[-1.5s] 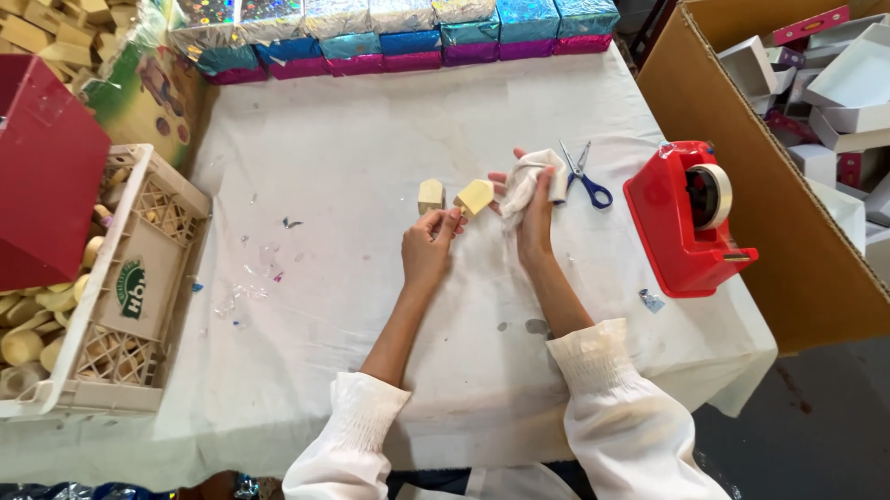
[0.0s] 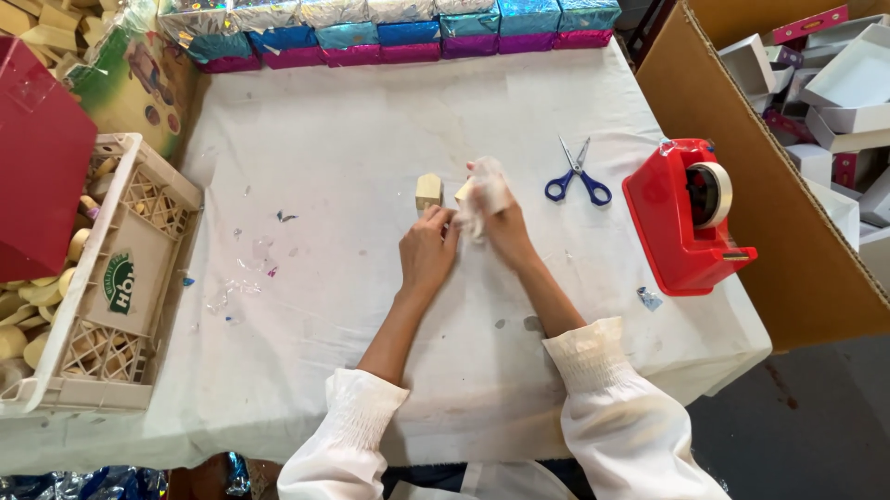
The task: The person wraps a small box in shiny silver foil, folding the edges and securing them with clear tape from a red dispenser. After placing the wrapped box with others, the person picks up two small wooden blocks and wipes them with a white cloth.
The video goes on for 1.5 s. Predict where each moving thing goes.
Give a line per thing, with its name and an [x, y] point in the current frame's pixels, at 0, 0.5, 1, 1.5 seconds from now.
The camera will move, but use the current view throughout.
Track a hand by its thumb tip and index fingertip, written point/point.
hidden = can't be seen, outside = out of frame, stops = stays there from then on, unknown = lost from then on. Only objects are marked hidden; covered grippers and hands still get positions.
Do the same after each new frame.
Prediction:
small wooden block: [464, 193] [487, 207] [479, 209] [469, 203]
white cloth: [485, 192] [518, 178] [498, 182] [487, 189]
right hand: [496, 179]/[483, 167] [509, 169]/[500, 166] [484, 180]/[482, 172] [518, 175]/[477, 160]

